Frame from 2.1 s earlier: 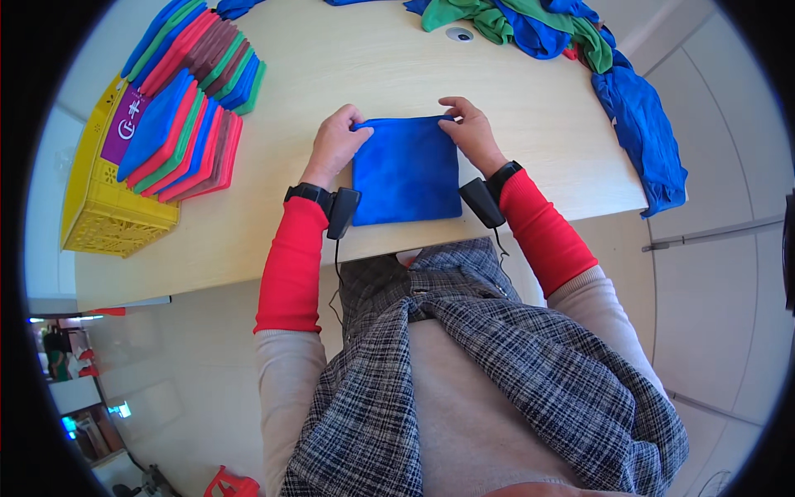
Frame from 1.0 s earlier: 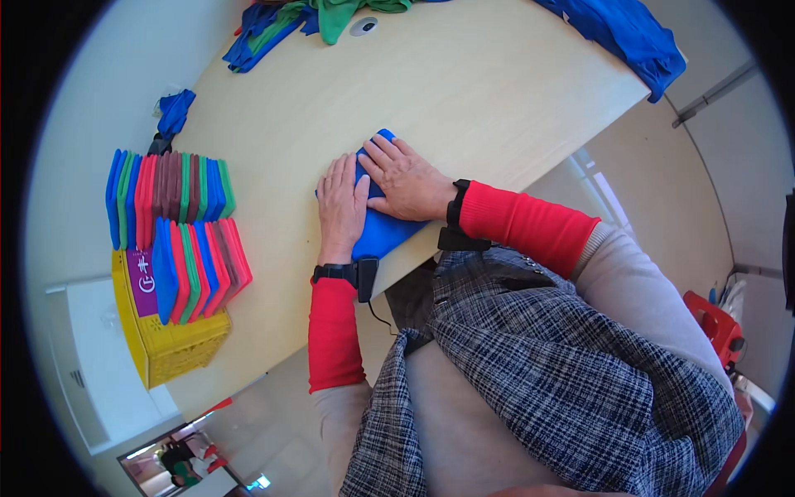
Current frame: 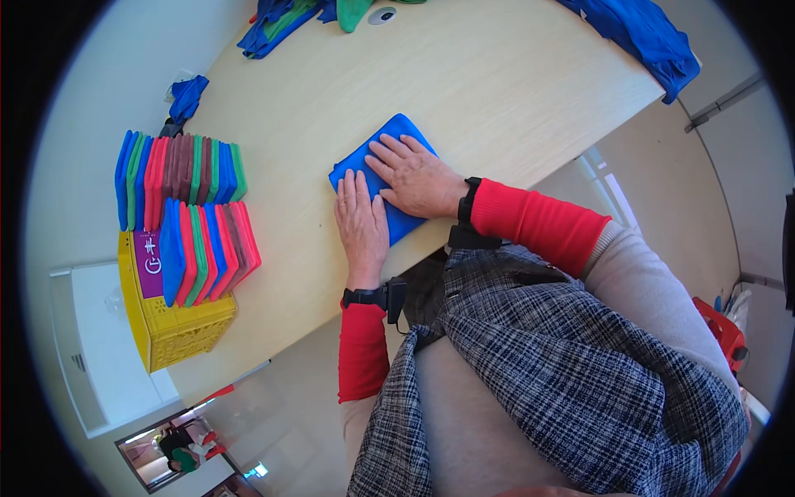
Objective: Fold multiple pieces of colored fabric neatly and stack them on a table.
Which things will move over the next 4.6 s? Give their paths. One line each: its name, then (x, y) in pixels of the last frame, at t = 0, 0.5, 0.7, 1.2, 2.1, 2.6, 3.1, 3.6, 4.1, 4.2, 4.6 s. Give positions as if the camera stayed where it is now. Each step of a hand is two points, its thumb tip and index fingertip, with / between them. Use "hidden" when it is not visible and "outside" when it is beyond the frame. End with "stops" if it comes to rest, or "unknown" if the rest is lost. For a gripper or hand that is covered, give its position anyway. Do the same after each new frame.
folded blue cloth: (388, 181) (388, 181) (388, 181) (387, 178) (378, 209) (367, 240) (346, 311) (129, 248) (168, 235) (169, 238) (162, 253)
left hand: (380, 197)/(358, 174) (371, 201)/(347, 180) (362, 214)/(338, 196) (409, 222)/(381, 194) (358, 259)/(347, 240) (376, 296)/(374, 296) (337, 330)/(332, 311) (117, 265)/(124, 250) (152, 268)/(162, 257) (153, 285)/(164, 271) (274, 266)/(279, 268)
right hand: (381, 193)/(372, 157) (383, 169)/(376, 135) (385, 166)/(376, 133) (382, 211)/(371, 175) (404, 229)/(396, 194) (381, 228)/(360, 195) (400, 241)/(377, 217) (462, 200)/(442, 176) (457, 201)/(439, 176) (452, 205)/(435, 179) (450, 142)/(444, 136)

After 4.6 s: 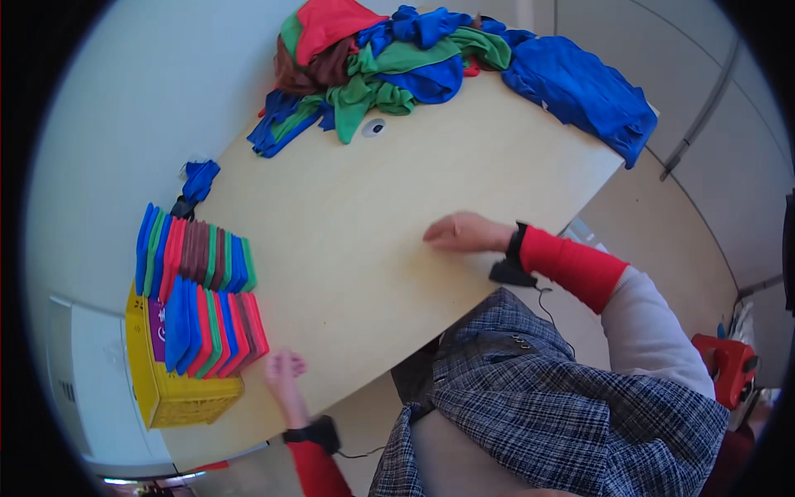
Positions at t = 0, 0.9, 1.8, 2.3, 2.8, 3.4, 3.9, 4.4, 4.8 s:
red cloth: (333, 24) (333, 24) (333, 24) (333, 24) (333, 24) (332, 34) (358, 214) (385, 269) (392, 263)
bunch of green and blue cloths: (430, 62) (430, 62) (426, 64) (458, 115) stops
left hand: (285, 351)/(289, 353) (379, 347)/(377, 343) (385, 344)/(382, 339) (378, 341)/(378, 339) (382, 361)/(376, 359) (380, 359)/(376, 358) (366, 333)/(366, 336) (362, 281)/(347, 276) (331, 209)/(322, 203)
right hand: (435, 245)/(430, 239) (380, 78)/(371, 46) (467, 43)/(454, 33) (417, 55)/(418, 57) (325, 75)/(322, 70) (337, 58)/(345, 55) (403, 245)/(407, 245) (410, 262)/(409, 262) (393, 192)/(397, 182)

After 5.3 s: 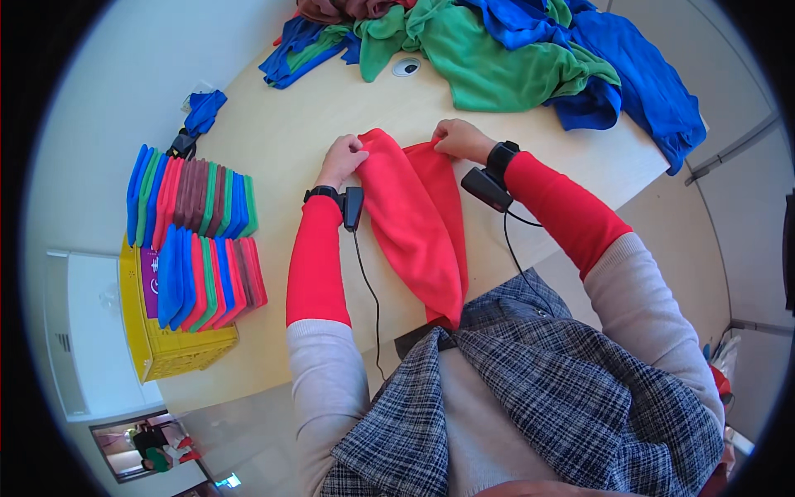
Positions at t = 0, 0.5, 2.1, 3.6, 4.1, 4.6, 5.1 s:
red cloth: (420, 221) (418, 218) (337, 289) (309, 281) (303, 268) (295, 254) (288, 216)
left hand: (365, 152)/(360, 146) (368, 137)/(364, 137) (144, 243)/(138, 245) (160, 238)/(152, 243) (159, 244)/(152, 251) (152, 240)/(146, 247) (152, 230)/(152, 230)
right hand: (439, 147)/(433, 145) (439, 152)/(435, 150) (500, 61)/(430, 56) (506, 151)/(503, 147) (497, 75)/(520, 59) (471, 17)/(483, 3) (436, 7)/(421, 5)

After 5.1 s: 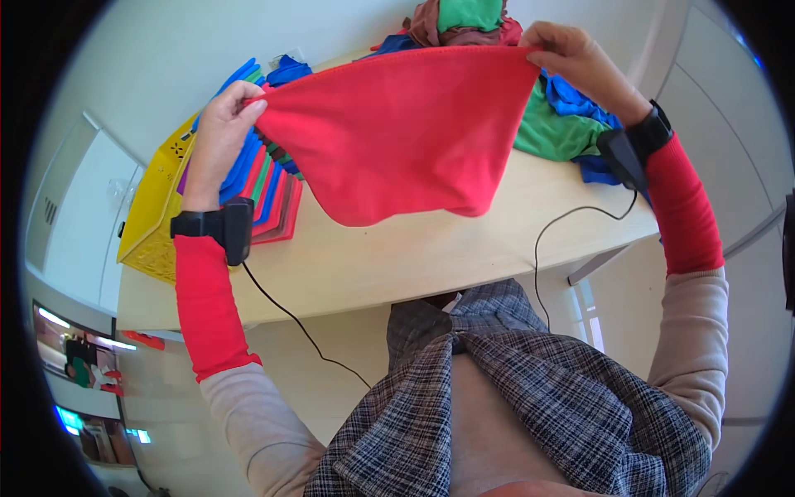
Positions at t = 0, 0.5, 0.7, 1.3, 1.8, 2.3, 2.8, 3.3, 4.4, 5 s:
red cloth: (400, 134) (404, 133) (379, 133) (416, 194) (435, 201) (442, 205) (438, 211) (439, 211) (437, 215) (444, 212)
left hand: (267, 101)/(266, 102) (272, 103)/(272, 103) (251, 108)/(250, 110) (446, 259)/(447, 257) (506, 245)/(505, 240) (376, 248)/(376, 241) (370, 270)/(367, 259) (363, 265)/(363, 260) (374, 285)/(376, 278) (386, 256)/(388, 248)
right hand: (531, 62)/(523, 58) (498, 41)/(494, 44) (453, 33)/(450, 33) (499, 145)/(496, 147) (511, 196)/(504, 191) (467, 246)/(465, 216) (474, 260)/(469, 226) (475, 263)/(463, 236) (515, 261)/(509, 252) (455, 268)/(448, 246)

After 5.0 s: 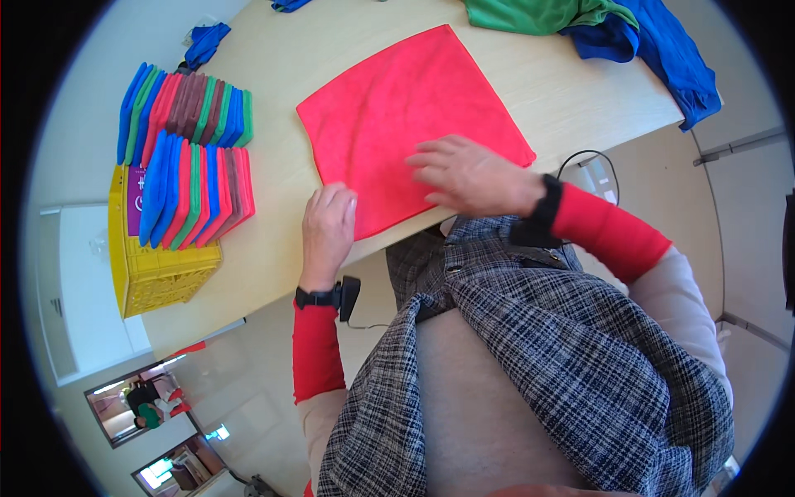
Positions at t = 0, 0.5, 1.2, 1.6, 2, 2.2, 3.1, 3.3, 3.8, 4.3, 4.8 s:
red cloth: (406, 130) (406, 130) (406, 130) (406, 130) (406, 130) (406, 130) (406, 130) (406, 130) (406, 130) (406, 130) (412, 149)
left hand: (353, 206)/(352, 196) (340, 127)/(326, 103) (358, 102)/(344, 82) (342, 104)/(325, 90) unknown
right hand: (436, 200)/(421, 174) (405, 224)/(384, 192) (359, 101)/(359, 80) (396, 65)/(399, 43) (441, 49)/(449, 29) (460, 58)/(466, 37) (473, 119)/(473, 85) (500, 121)/(501, 87) (431, 176)/(422, 137) (497, 146)/(494, 104) (517, 195)/(499, 159)

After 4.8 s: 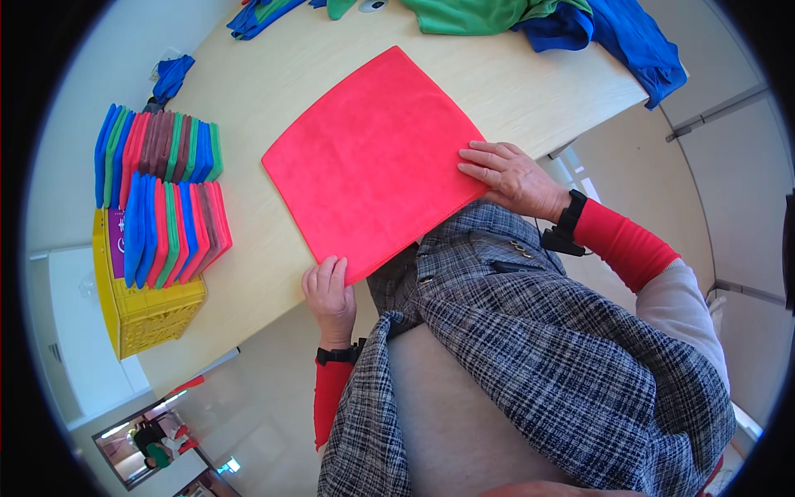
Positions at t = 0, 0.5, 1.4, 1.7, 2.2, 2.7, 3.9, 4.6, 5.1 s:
red cloth: (376, 164) (367, 168) (363, 153) (363, 153) (363, 153) (363, 153) (376, 179) stops
left hand: (346, 279)/(341, 258) (293, 257)/(291, 252) (358, 191)/(339, 166) (388, 205)/(369, 173) (340, 226)/(311, 201) (342, 182)/(318, 161) (328, 213)/(299, 194) (358, 196)/(336, 170) (326, 207)/(302, 187)
right hand: (484, 198)/(462, 164) (462, 135)/(458, 132) (362, 183)/(353, 143) (358, 208)/(350, 166) (418, 143)/(413, 106) (397, 125)/(393, 97) (421, 158)/(413, 118) (396, 164)/(387, 127) (434, 128)/(430, 95)

